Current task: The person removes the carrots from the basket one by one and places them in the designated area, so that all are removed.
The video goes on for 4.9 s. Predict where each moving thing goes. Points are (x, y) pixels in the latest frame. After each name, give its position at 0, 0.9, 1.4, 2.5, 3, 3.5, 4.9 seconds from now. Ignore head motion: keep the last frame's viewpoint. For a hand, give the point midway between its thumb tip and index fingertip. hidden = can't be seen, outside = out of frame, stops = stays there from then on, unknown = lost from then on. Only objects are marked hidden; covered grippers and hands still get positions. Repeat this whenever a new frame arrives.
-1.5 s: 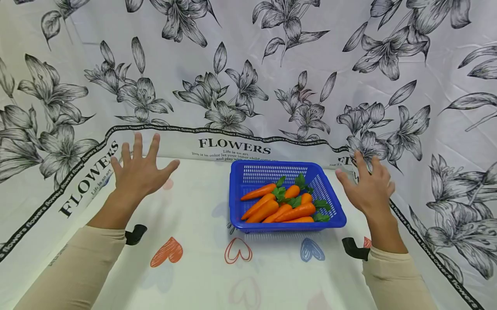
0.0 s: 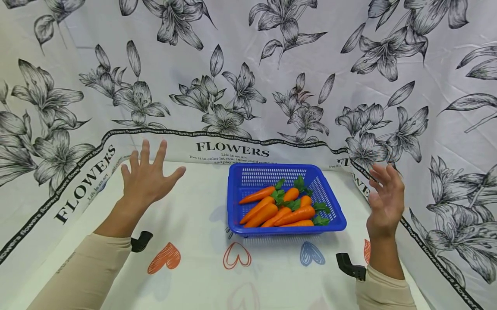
right hand: (376, 181) (341, 197) (333, 201) (325, 208) stops

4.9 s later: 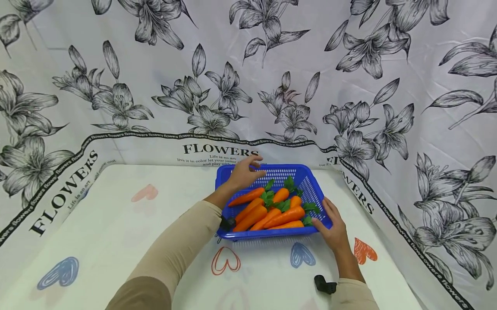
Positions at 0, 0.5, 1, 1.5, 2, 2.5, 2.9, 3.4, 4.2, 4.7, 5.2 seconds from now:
orange toy carrot with green leaves: (249, 196) (249, 196) (249, 196) (250, 197) (250, 201) (253, 197) (259, 185) (238, 171) (206, 161) (198, 159) (193, 158)
left hand: (259, 166) (259, 172) (256, 181) (253, 190) (253, 196) (257, 189) (260, 175) (236, 158) (201, 145) (190, 142) (185, 143)

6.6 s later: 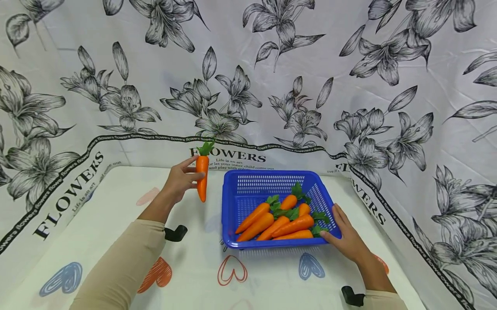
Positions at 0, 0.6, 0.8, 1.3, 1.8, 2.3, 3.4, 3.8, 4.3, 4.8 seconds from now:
orange toy carrot with green leaves: (202, 177) (204, 187) (205, 188) stops
left hand: (194, 165) (197, 177) (197, 178) (200, 183) (200, 184) (199, 185) (193, 172) (201, 160) (234, 160) (257, 173)

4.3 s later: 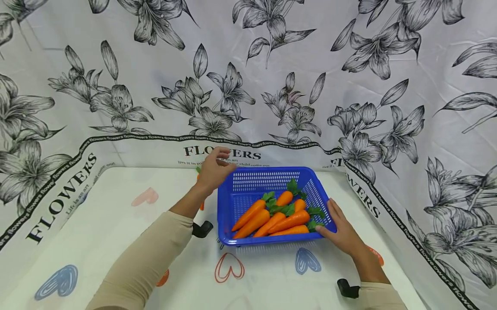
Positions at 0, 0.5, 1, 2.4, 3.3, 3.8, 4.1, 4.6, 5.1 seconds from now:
orange toy carrot with green leaves: (250, 214) (250, 214) (250, 214) (251, 213) (251, 212) (253, 207) (256, 205) (260, 200) (260, 197)
left hand: (228, 158) (251, 170) (254, 175) (256, 207) (253, 206) (255, 200) (258, 196) (262, 189) (261, 183)

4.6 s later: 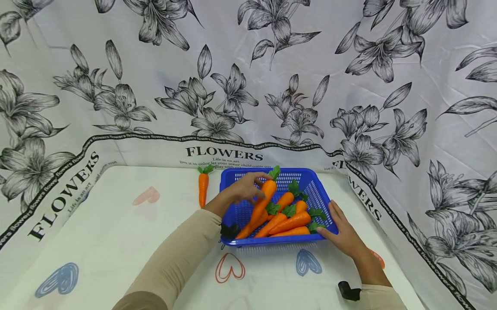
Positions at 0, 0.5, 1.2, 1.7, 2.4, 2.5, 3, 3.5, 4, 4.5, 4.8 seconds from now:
orange toy carrot with green leaves: (262, 201) (263, 198) (240, 194) (222, 188) (195, 171) (193, 170) (184, 166) (181, 169) (183, 179) (182, 186) (183, 187)
left hand: (264, 189) (263, 184) (238, 174) (219, 167) (188, 153) (186, 152) (177, 150) (173, 154) (174, 165) (175, 174) (176, 175)

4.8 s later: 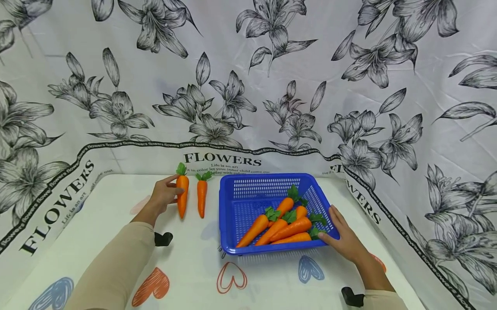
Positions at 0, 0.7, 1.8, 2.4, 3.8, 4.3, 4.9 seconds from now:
left hand: (174, 182) (178, 186) (177, 188) (175, 192) (229, 167) (245, 169) (256, 175)

